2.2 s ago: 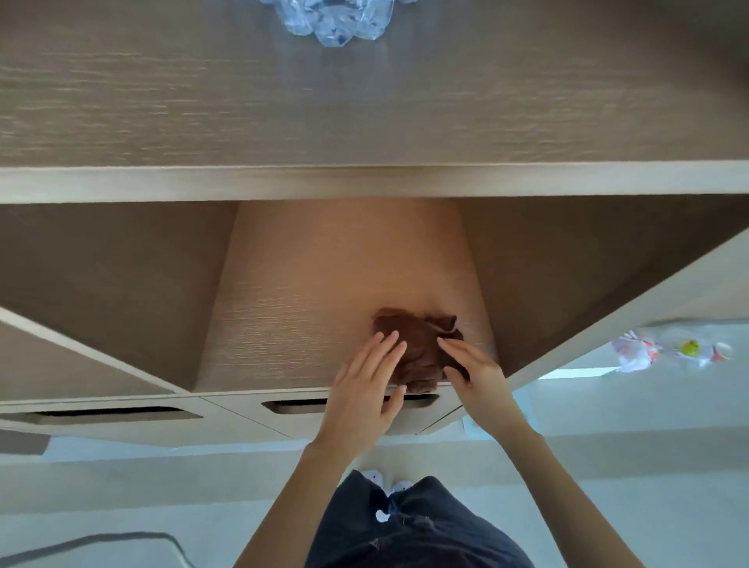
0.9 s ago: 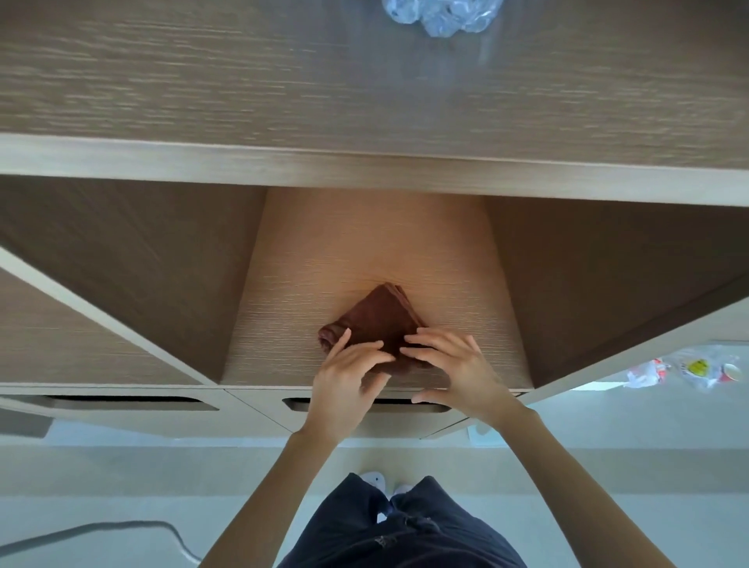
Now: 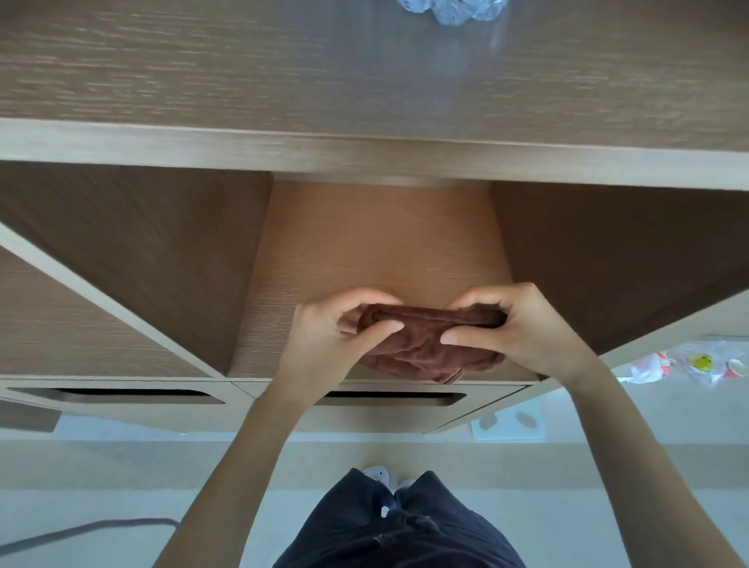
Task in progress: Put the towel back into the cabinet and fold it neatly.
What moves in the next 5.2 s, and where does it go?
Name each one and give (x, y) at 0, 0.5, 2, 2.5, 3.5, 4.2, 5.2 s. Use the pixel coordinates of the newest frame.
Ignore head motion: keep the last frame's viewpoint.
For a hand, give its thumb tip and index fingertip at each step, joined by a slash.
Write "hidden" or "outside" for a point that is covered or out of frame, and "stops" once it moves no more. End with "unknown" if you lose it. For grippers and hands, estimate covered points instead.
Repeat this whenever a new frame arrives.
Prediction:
brown towel: (425, 340) (410, 336) (415, 326) (414, 319) (413, 295) (413, 297) (414, 309)
left hand: (398, 320)/(404, 302) (386, 275)/(388, 261) (403, 363)/(397, 332) (395, 320)/(399, 293) (388, 394)/(395, 357) (380, 339)/(379, 328) (377, 342)/(374, 341)
right hand: (444, 340)/(440, 323) (430, 284)/(423, 270) (429, 321)/(433, 290) (432, 320)/(441, 290) (450, 383)/(447, 363) (466, 333)/(462, 322) (451, 353)/(452, 350)

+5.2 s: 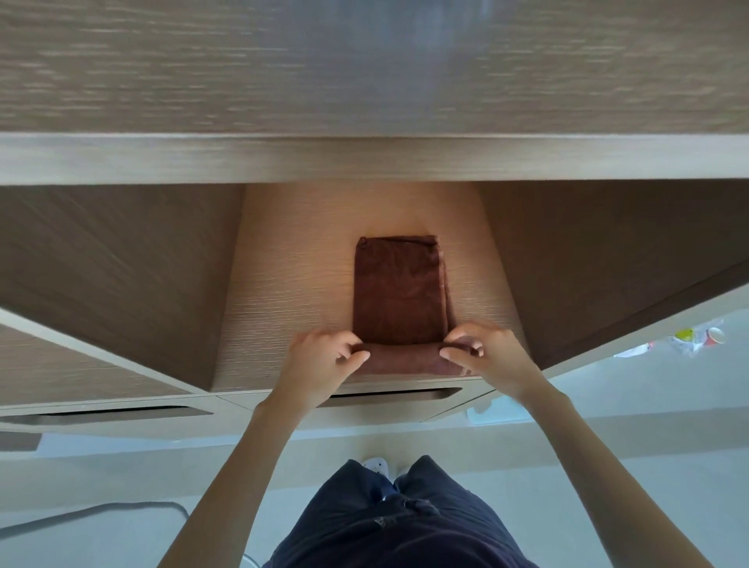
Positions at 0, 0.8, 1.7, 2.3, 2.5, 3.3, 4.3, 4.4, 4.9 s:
brown towel: (404, 307) (402, 302) (406, 307) (404, 307) (408, 329) (408, 327) (411, 318) (413, 307) (444, 245)
left hand: (367, 345)/(364, 344) (389, 376)/(397, 344) (366, 322)/(361, 292) (369, 354)/(372, 328) (368, 333)/(368, 312) (374, 343)/(390, 315) (379, 375)/(381, 340) (384, 364)/(386, 330) (419, 288)/(418, 254)
right hand: (445, 351)/(445, 347) (423, 385)/(418, 351) (449, 323)/(454, 305) (439, 346)/(442, 329) (448, 325)/(447, 313) (438, 349)/(434, 323) (418, 371)/(422, 336) (425, 358)/(428, 323) (453, 280)/(457, 248)

